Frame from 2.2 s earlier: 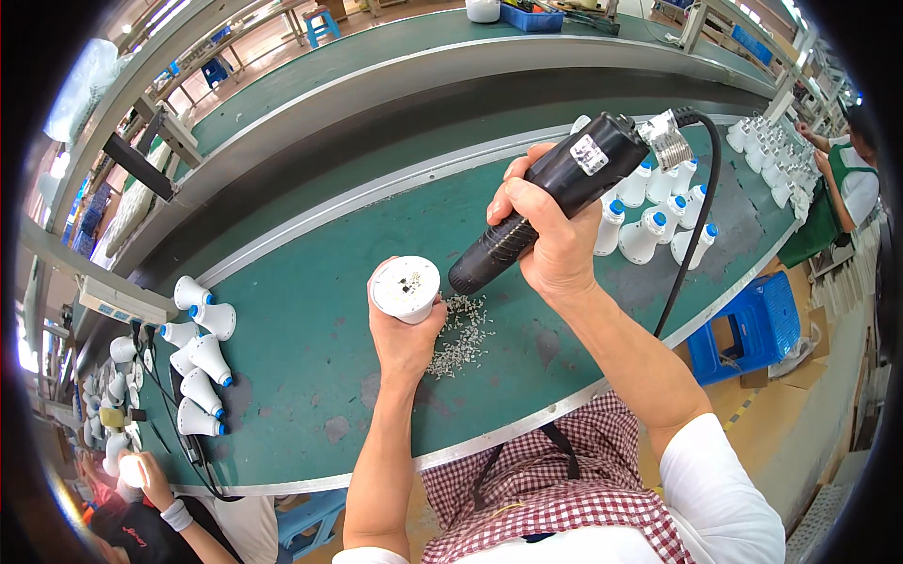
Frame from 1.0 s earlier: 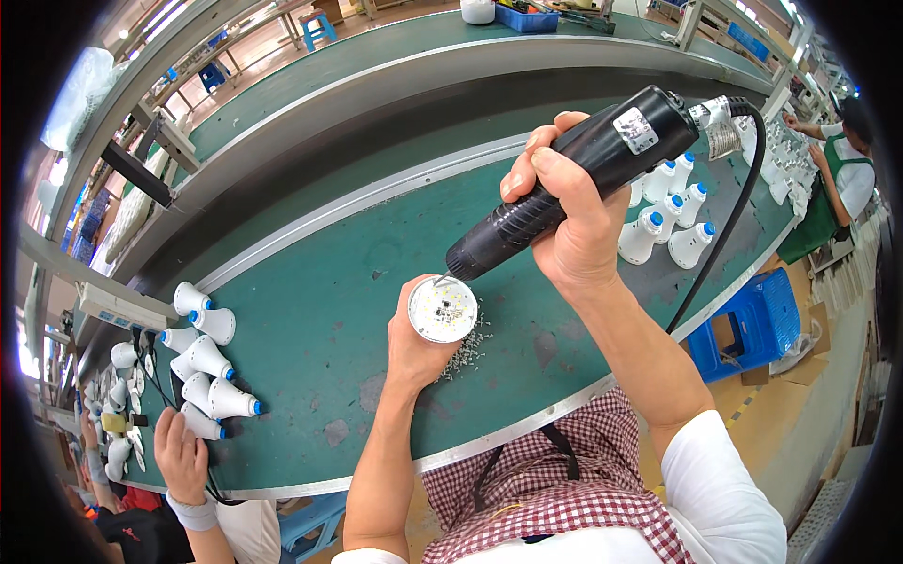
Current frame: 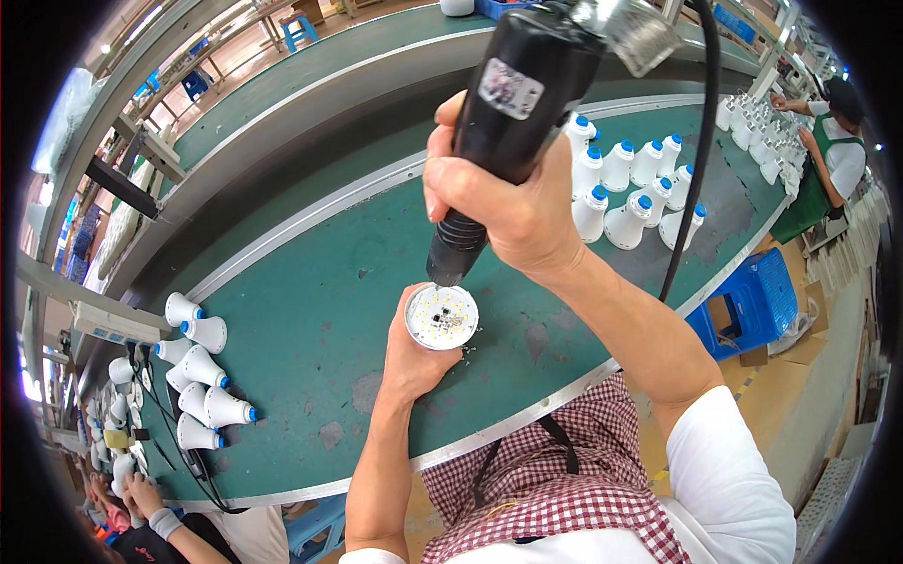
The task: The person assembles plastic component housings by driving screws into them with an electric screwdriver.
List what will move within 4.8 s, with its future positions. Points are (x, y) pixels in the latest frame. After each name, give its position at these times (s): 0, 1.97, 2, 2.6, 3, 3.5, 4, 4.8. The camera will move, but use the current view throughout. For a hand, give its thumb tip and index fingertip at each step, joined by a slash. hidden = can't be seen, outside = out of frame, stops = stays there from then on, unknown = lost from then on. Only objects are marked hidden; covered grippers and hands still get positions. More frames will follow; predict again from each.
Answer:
black electric screwdriver: (501, 141) (667, 302) (665, 303) (553, 211) (534, 206) (575, 208) (567, 213) (570, 218)
white lamp housing with blue cap: (442, 319) (620, 259) stops
white lamp housing with blue cap: (227, 409) (227, 409) (227, 409) (231, 417) (275, 376) (395, 302) (396, 305) (422, 304)
left hand: (459, 339)/(440, 293) (430, 265)/(441, 217) (383, 290)/(390, 244) (243, 413)/(207, 404) (289, 380)/(266, 339) (465, 316)/(384, 264) (459, 320)/(383, 262) (460, 316)/(393, 265)
right hand: (438, 168)/(441, 124) (692, 269)/(688, 260) (694, 268)/(690, 258) (527, 198)/(543, 165) (504, 199)/(516, 166) (576, 176)/(579, 146) (562, 186)/(566, 154) (524, 220)/(536, 173)

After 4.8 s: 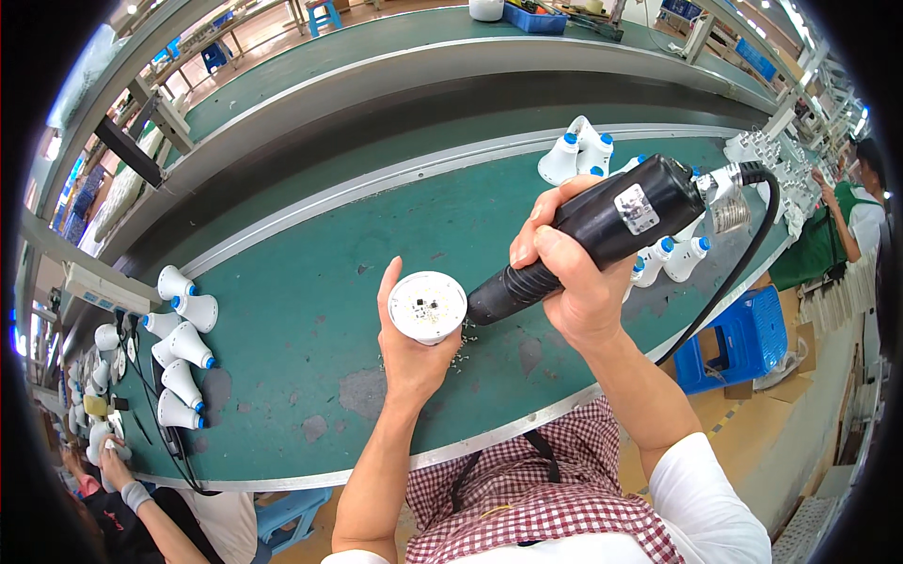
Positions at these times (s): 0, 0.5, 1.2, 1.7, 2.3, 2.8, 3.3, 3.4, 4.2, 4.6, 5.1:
black electric screwdriver: (586, 240) (639, 229) (623, 221) (605, 200) (627, 195) (564, 248) (600, 243) (600, 243) (599, 244) (651, 222) (632, 223)
white lamp housing with blue cap: (427, 309) (431, 320) (448, 324) (465, 335) (436, 314) (393, 298) (436, 309) (435, 310) (437, 310) (464, 320) (460, 328)
left hand: (458, 323)/(397, 264) (467, 336)/(411, 272) (470, 334)/(435, 284) (478, 347)/(453, 295) (460, 329)/(426, 282) (430, 303)/(395, 284) (465, 332)/(424, 265) (465, 333)/(423, 264) (465, 333)/(425, 269) (484, 345)/(450, 284) (475, 344)/(452, 294)
right hand: (540, 237)/(557, 191) (640, 204)/(654, 166) (582, 209)/(600, 155) (536, 226)/(544, 168) (571, 184)/(578, 135) (528, 242)/(542, 213) (581, 224)/(590, 189) (584, 223)/(592, 188) (576, 229)/(587, 191) (652, 191)/(663, 160) (613, 199)/(625, 156)

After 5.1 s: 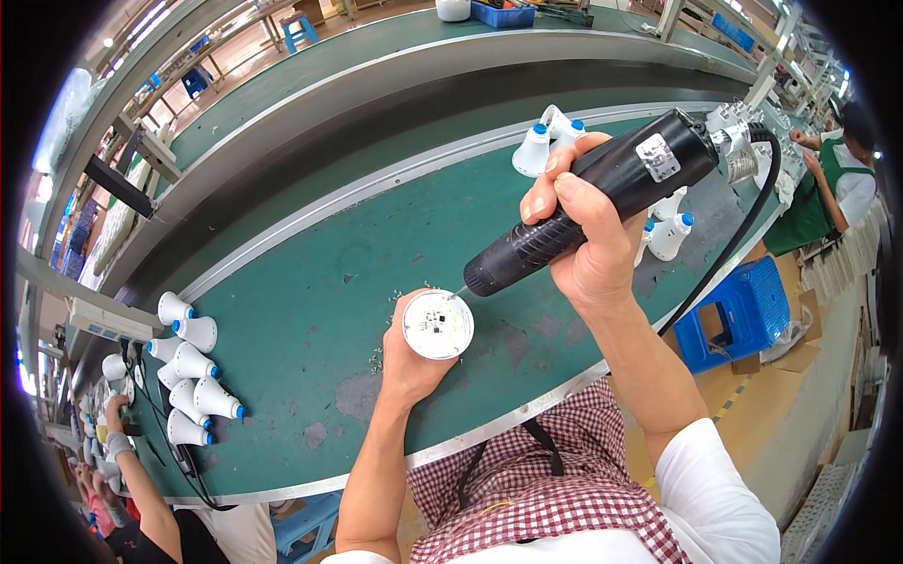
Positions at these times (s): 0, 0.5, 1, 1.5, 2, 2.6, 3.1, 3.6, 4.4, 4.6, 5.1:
black electric screwdriver: (590, 204) (564, 188) (530, 159) (545, 230) (548, 242) (568, 236) (569, 239) (566, 238) (609, 223) (593, 233) (610, 226)
white lamp housing with blue cap: (437, 326) (443, 329) (448, 327) (382, 299) (411, 305) (423, 310) (422, 310) stops
left hand: (461, 341)/(434, 294) (463, 347)/(439, 298) (464, 351)/(445, 300) (426, 306)/(391, 289) (443, 329)/(407, 277) (454, 334)/(415, 276) (452, 331)/(416, 276) (452, 331)/(415, 275) (452, 332)/(412, 277) (456, 332)/(415, 276) (448, 325)/(412, 281)
right hand: (567, 183)/(576, 138) (490, 217)/(498, 159) (462, 197)/(465, 135) (504, 226)/(513, 187) (513, 237)/(523, 201) (541, 223)/(548, 186) (536, 230)/(545, 190) (532, 233)/(539, 195) (594, 200)/(600, 169) (581, 211)/(586, 178) (594, 206)/(602, 170)

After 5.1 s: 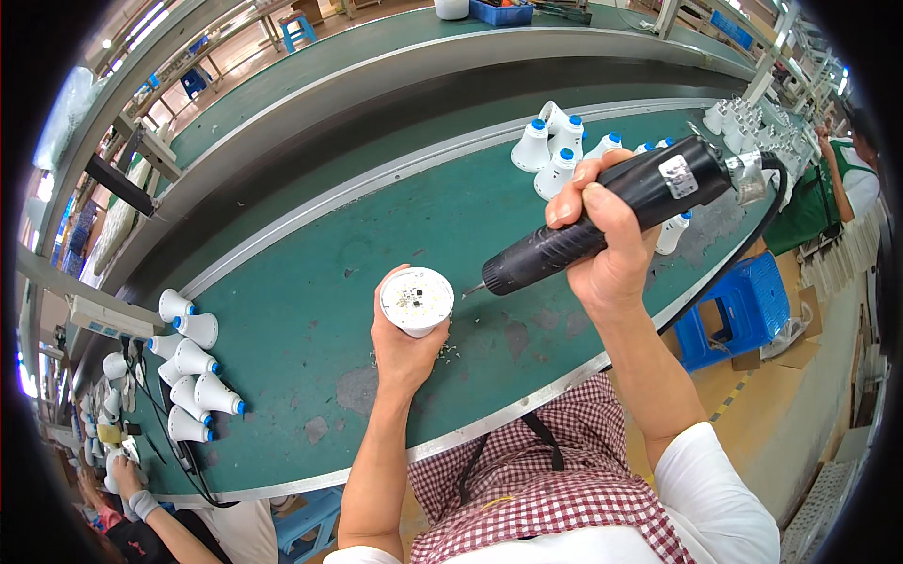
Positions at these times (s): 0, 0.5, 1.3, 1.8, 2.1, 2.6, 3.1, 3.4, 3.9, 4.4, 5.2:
black electric screwdriver: (607, 216) (603, 213) (587, 215) (585, 212) (584, 210) (576, 203) (570, 198) (573, 201) (578, 202) (582, 201) (592, 199)
white lamp housing with blue cap: (416, 302) (443, 321) (451, 326) (453, 327) (454, 330) (455, 332) (457, 333) (457, 333) (458, 332) (450, 325) (418, 309)
left hand: (448, 318)/(412, 275) (467, 342)/(441, 283) (469, 348)/(450, 297) (470, 352)/(454, 302) (473, 352)/(456, 303) (474, 362)/(456, 300) (478, 356)/(461, 301) unknown
right hand: (591, 196)/(599, 161) (584, 194)/(597, 138) (522, 229)/(540, 145) unknown

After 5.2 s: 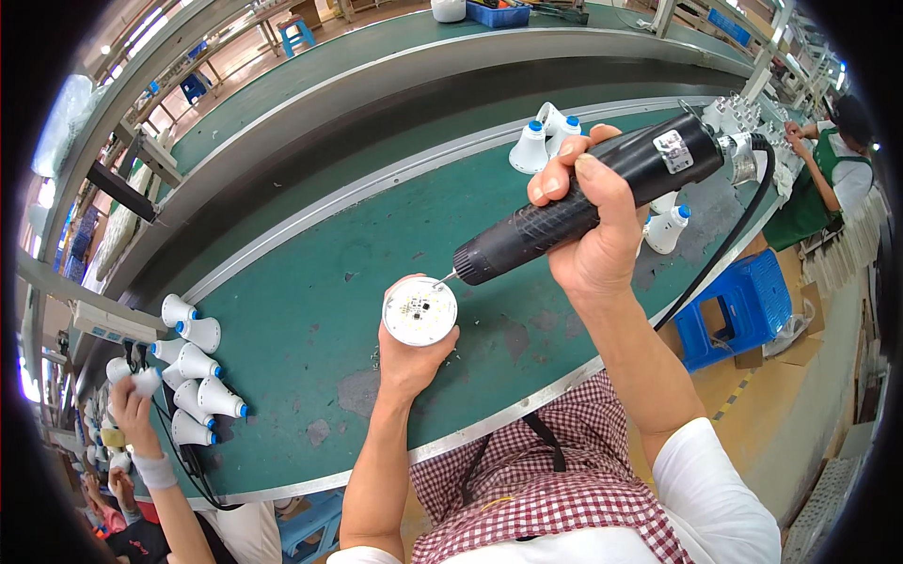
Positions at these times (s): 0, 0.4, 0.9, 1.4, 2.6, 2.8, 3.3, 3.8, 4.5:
black electric screwdriver: (588, 200) (580, 205) (594, 207) (603, 208) (589, 229) (587, 230) (626, 216) (586, 195) (556, 174)
white lamp housing with blue cap: (419, 312) (435, 316) (436, 316) (429, 309) (382, 307) (382, 308) (413, 309) (448, 328) (454, 335)
left hand: (454, 330)/(425, 286) (463, 334)/(434, 285) (461, 337)/(436, 287) (456, 330)/(430, 289) (438, 322)/(414, 298) (440, 322)/(410, 287) (460, 334)/(420, 284) (468, 348)/(445, 292) (472, 361)/(455, 304)
right hand: (589, 163)/(601, 129) (564, 175)/(580, 133) (581, 184)/(594, 140) (597, 180)/(604, 150) (583, 208)/(584, 169) (573, 209)/(583, 166) (644, 181)/(653, 147) (551, 188)/(556, 132) (476, 203)/(482, 153)

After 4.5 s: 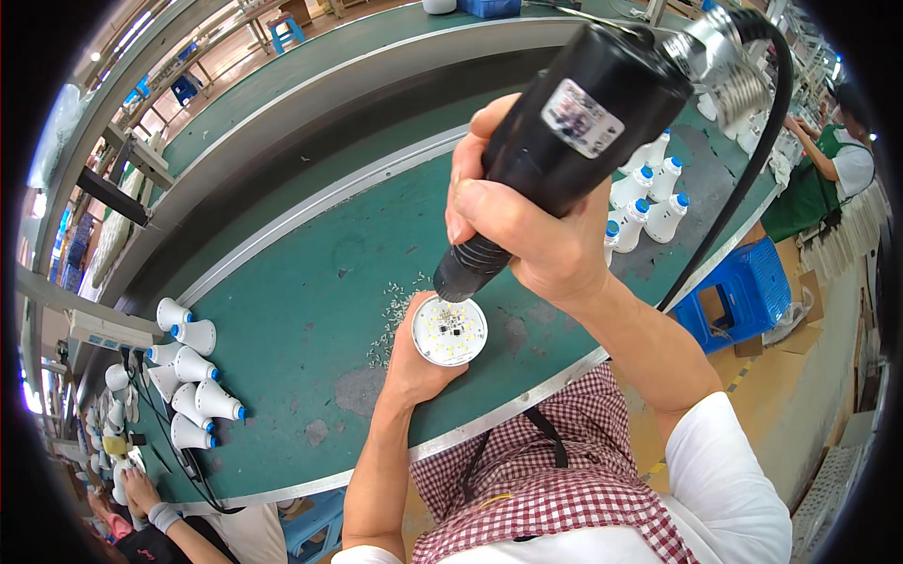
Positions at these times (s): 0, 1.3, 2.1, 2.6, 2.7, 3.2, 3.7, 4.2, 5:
black electric screwdriver: (550, 162) (696, 274) (558, 225) (495, 200) (496, 199) (540, 205) (546, 205) (606, 188) (589, 191)
white lamp housing with blue cap: (450, 331) (513, 201) (515, 193) stops
white lamp housing with blue cap: (217, 402) (217, 402) (213, 409) (289, 328) (310, 307) (377, 283) (378, 286) (401, 296) (422, 302)
left hand: (469, 357)/(450, 299) (508, 200)/(502, 171) (233, 403)/(187, 393) (341, 330)/(301, 285) (373, 311)/(324, 270) (439, 302)/(370, 251) (437, 305)/(369, 250) (452, 315)/(392, 257) (453, 316)/(419, 275)
right hand: (466, 195)/(472, 142) (714, 253)/(711, 220) (546, 199)/(559, 161) (461, 195)/(479, 161) (463, 195)/(480, 162) (514, 193)/(529, 152) (518, 196)/(531, 155) (606, 157)/(616, 122) (555, 182)/(562, 134)

